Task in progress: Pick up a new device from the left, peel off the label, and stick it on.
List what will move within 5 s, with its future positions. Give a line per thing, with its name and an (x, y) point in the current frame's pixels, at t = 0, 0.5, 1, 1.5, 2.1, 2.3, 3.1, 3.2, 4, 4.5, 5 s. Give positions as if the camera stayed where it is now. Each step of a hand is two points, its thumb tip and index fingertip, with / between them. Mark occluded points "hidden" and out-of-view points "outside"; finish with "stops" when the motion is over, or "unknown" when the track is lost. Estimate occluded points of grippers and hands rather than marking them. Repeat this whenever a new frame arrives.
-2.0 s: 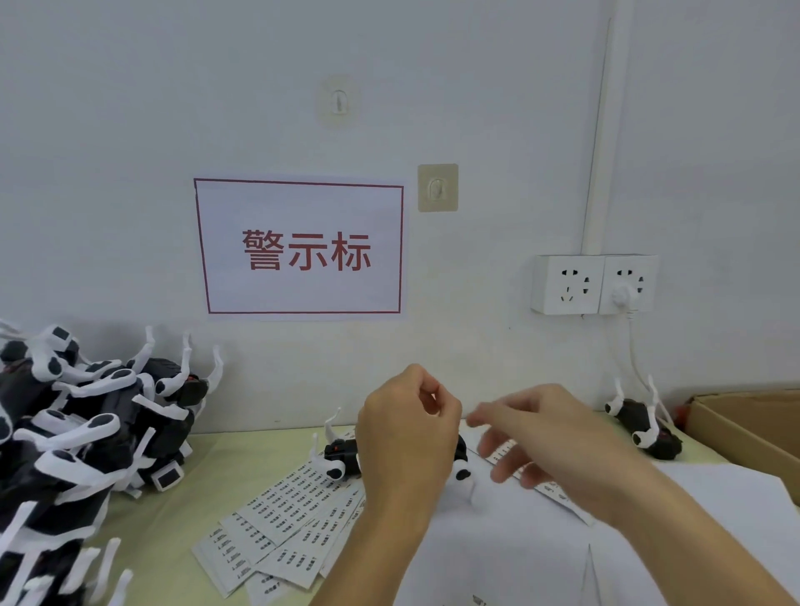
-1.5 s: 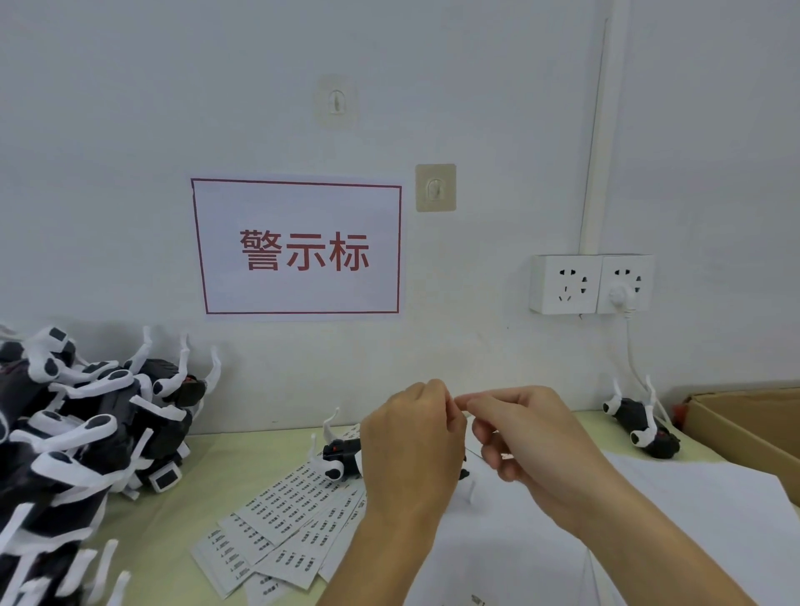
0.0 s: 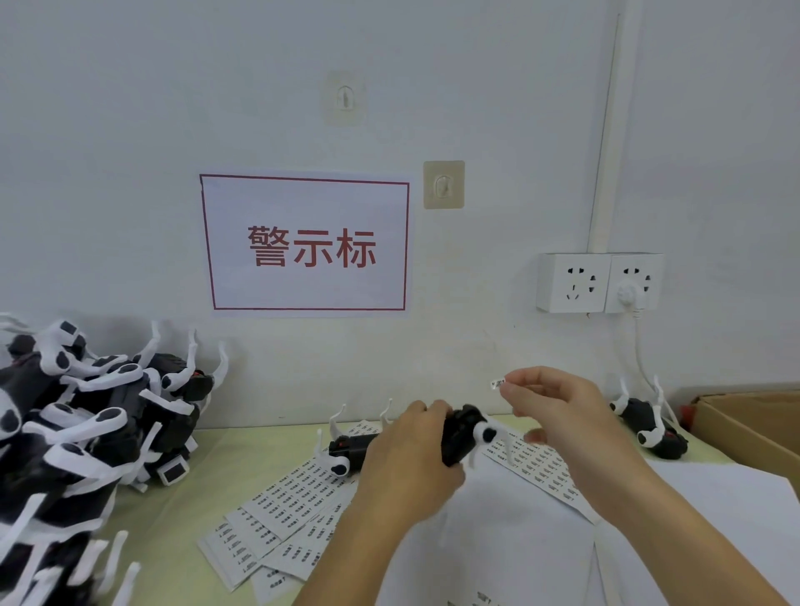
black and white toy robot dog: (452, 437) (455, 423) (464, 421) (464, 424) (462, 426) (464, 431) (463, 429) (463, 428) (460, 424) (461, 420) (456, 417)
small white label sticker: (498, 384) (495, 397) (489, 407) (484, 410) (481, 407) hidden hidden hidden hidden hidden hidden
left hand: (454, 455)/(452, 416) (479, 432)/(471, 376) (496, 437)/(493, 364) (499, 436)/(500, 368) (488, 426)/(497, 363) (483, 405)/(495, 360) (481, 402)/(495, 360) (482, 402)/(496, 360) (479, 403)/(499, 359) (479, 409)/(497, 361) (474, 389)/(490, 350)
right hand: (497, 385)/(497, 388) (494, 392)/(498, 401) (490, 400)/(491, 408) (486, 399)/(484, 415) (485, 398)/(480, 410) (485, 398)/(481, 408) (486, 399)/(480, 406) (485, 399)/(480, 406) (482, 395)/(481, 394) (474, 401)/(511, 387) (469, 391)/(472, 354)

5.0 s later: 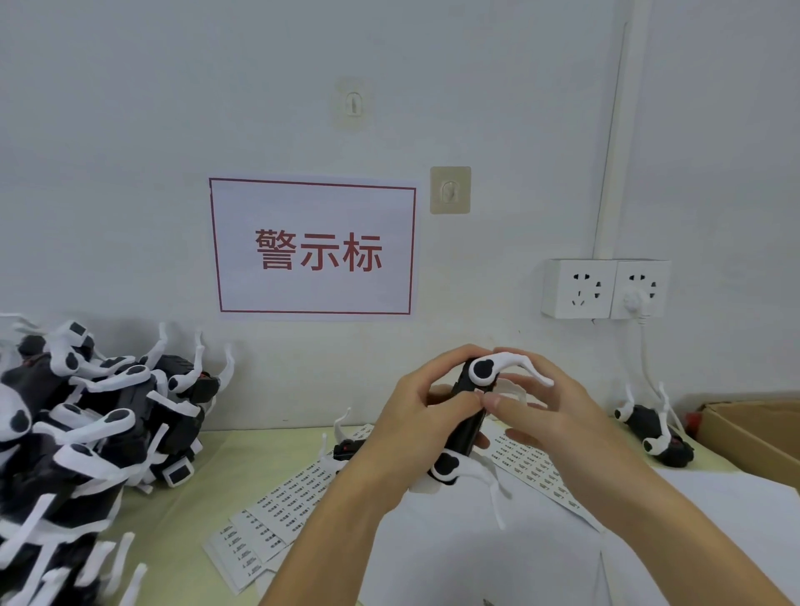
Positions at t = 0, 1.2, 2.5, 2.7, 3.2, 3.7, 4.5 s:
black and white toy robot dog: (465, 422) (471, 422) (475, 432) (477, 403) (476, 388) (490, 437) outside
small white label sticker: hidden (485, 401) (498, 421) (502, 398) (500, 392) (509, 435) hidden
left hand: (482, 395)/(497, 356) (485, 412)/(507, 351) (482, 409)/(480, 374) (448, 385)/(454, 372) (437, 383)/(443, 364) (447, 384)/(456, 401) (470, 496)/(490, 519)
right hand: (476, 396)/(479, 360) (489, 402)/(479, 385) (515, 400)/(489, 377) (520, 383)/(506, 365) (528, 389)/(514, 360) (530, 427)/(496, 426) (754, 418)/(736, 400)

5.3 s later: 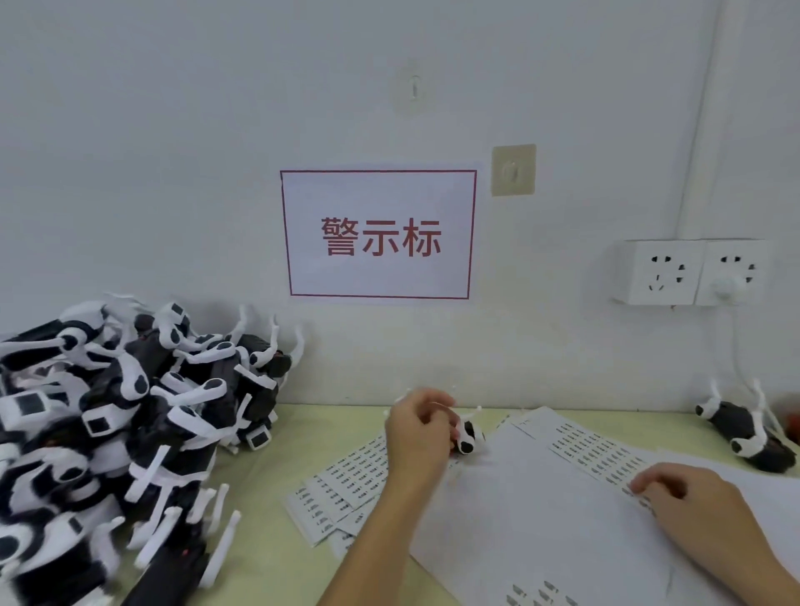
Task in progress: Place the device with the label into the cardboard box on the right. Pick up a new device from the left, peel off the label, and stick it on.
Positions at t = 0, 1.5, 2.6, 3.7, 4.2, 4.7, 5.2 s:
black and white toy robot dog: (450, 434) (427, 418) (413, 439) (428, 453) (430, 467) (397, 474) (368, 496)
white sheet of printed labels: (592, 452) (595, 460) (556, 475) (562, 528) (565, 526) (565, 528) (566, 533)
left hand: (430, 422)/(452, 407) (442, 457)/(447, 424) (451, 469)/(428, 444) (471, 480)/(466, 503) (480, 485)/(467, 514) (467, 483)/(448, 525) (471, 450)/(442, 496)
right hand: (652, 492)/(629, 499) (659, 491)/(632, 501) (625, 523)/(582, 498) (641, 553)/(614, 493) (656, 562)/(641, 549) (641, 555)/(628, 545) (639, 558)/(634, 559)

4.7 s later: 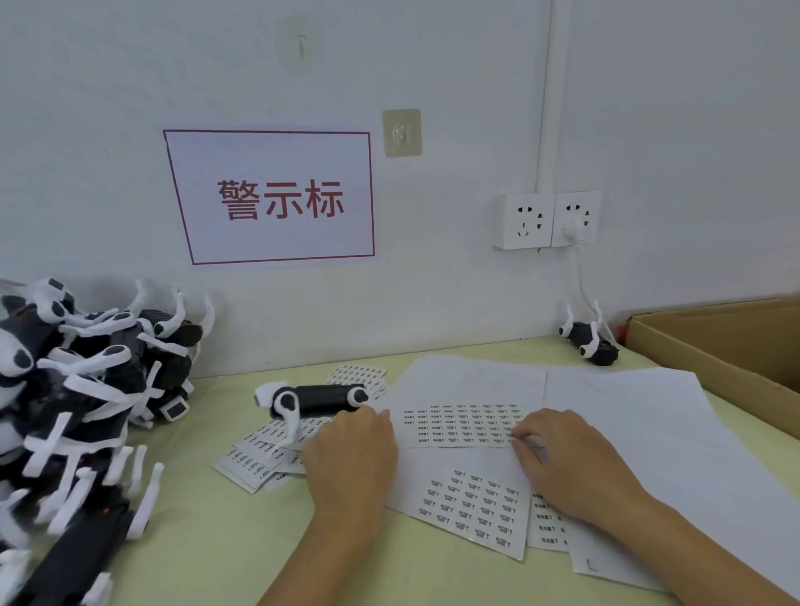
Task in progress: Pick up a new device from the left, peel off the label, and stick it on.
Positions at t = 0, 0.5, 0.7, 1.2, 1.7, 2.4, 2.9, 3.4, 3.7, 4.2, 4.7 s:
black and white toy robot dog: (315, 400) (289, 419) (297, 405) stops
white sheet of printed labels: (460, 425) (461, 427) (469, 428) (459, 435) (442, 410) (434, 418) (421, 428) (416, 429) stops
left hand: (380, 404)/(366, 440) (380, 375)/(359, 417) (435, 394)/(428, 387) (467, 437)/(459, 452) (496, 446)/(490, 415) (487, 429)/(494, 399) (492, 428)/(498, 416) (484, 425)/(491, 439) (491, 430)/(486, 440) (490, 421)/(496, 421) (488, 425)/(497, 428)
right hand: (512, 431)/(506, 429) (511, 433)/(509, 437) (506, 436)/(507, 439) (516, 418)/(518, 405) (508, 422)/(496, 427) (498, 420)/(498, 418) (496, 425)/(487, 432) (494, 432)/(498, 463) (492, 433)/(480, 458) (495, 432)/(479, 452) (493, 428)/(475, 446)

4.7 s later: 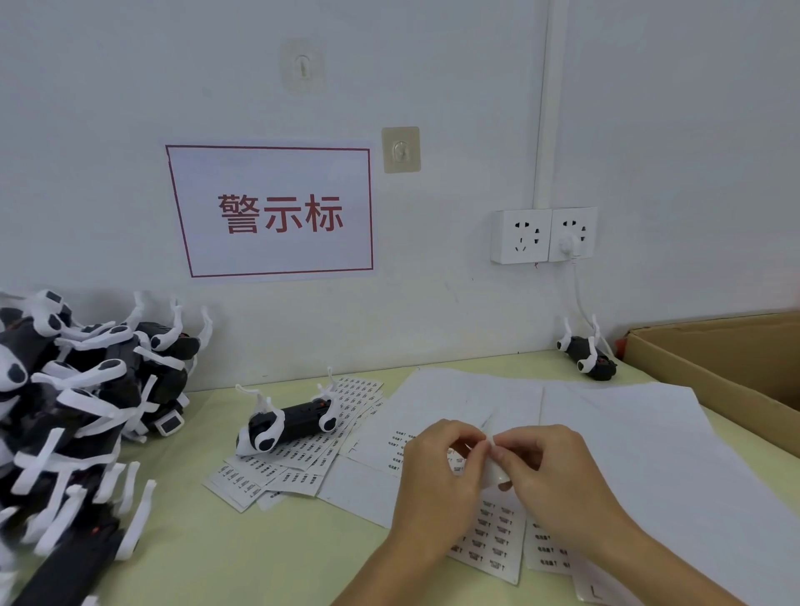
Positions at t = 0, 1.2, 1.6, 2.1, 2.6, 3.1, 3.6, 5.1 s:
black and white toy robot dog: (290, 424) (290, 424) (290, 424) (290, 424) (290, 424) (290, 424) (290, 424) (336, 402)
white sheet of printed labels: (408, 446) (407, 465) (402, 465) (472, 464) (428, 469) stops
small white label sticker: hidden hidden hidden hidden (460, 438) (476, 431) (492, 424) (487, 427)
left hand: (485, 442)/(494, 445) (492, 443)/(494, 444) (485, 445)/(495, 451) (457, 434)/(468, 443) (453, 433)/(467, 444) (478, 448)/(485, 410) (290, 387)/(252, 372) (320, 421)/(338, 395)
right hand: (491, 445)/(472, 464) (494, 440)/(487, 460) (489, 449)/(488, 467) (507, 447)/(503, 453) (481, 458)/(450, 444) (506, 436)/(478, 428) (515, 432)/(491, 429) (511, 434)/(488, 432)

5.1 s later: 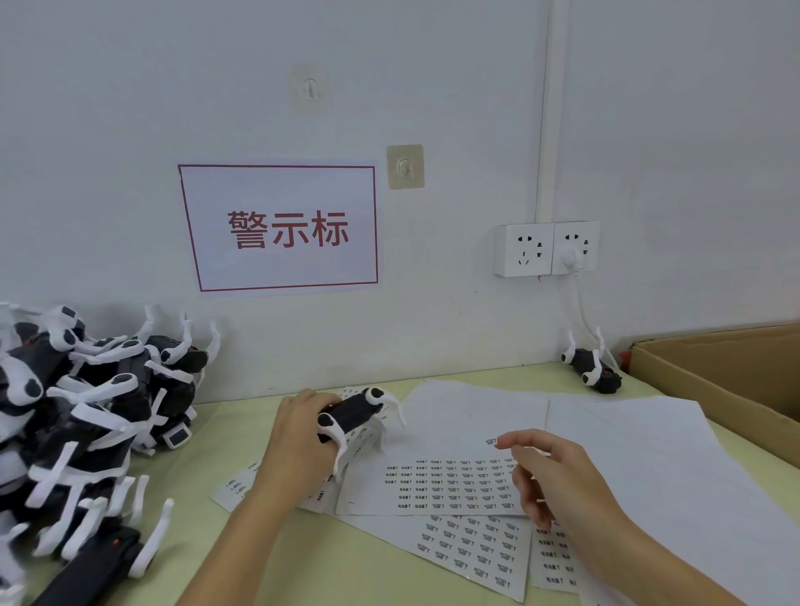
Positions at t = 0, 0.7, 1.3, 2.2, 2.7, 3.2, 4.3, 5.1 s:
black and white toy robot dog: (342, 417) (374, 427) (396, 429) (467, 459) (465, 459) (467, 457) stops
white sheet of printed labels: (441, 485) (457, 505) (479, 515) (489, 519) stops
left hand: (325, 435)/(343, 408) (368, 430)/(376, 415) (401, 441)/(389, 422) (487, 467)/(497, 419) (490, 459)/(507, 420) (492, 456)/(514, 420) (484, 454)/(504, 421) (494, 436)/(504, 410)
right hand: (515, 449)/(492, 447) (517, 449)/(492, 446) (498, 444)/(488, 449) (488, 447)/(488, 457) stops

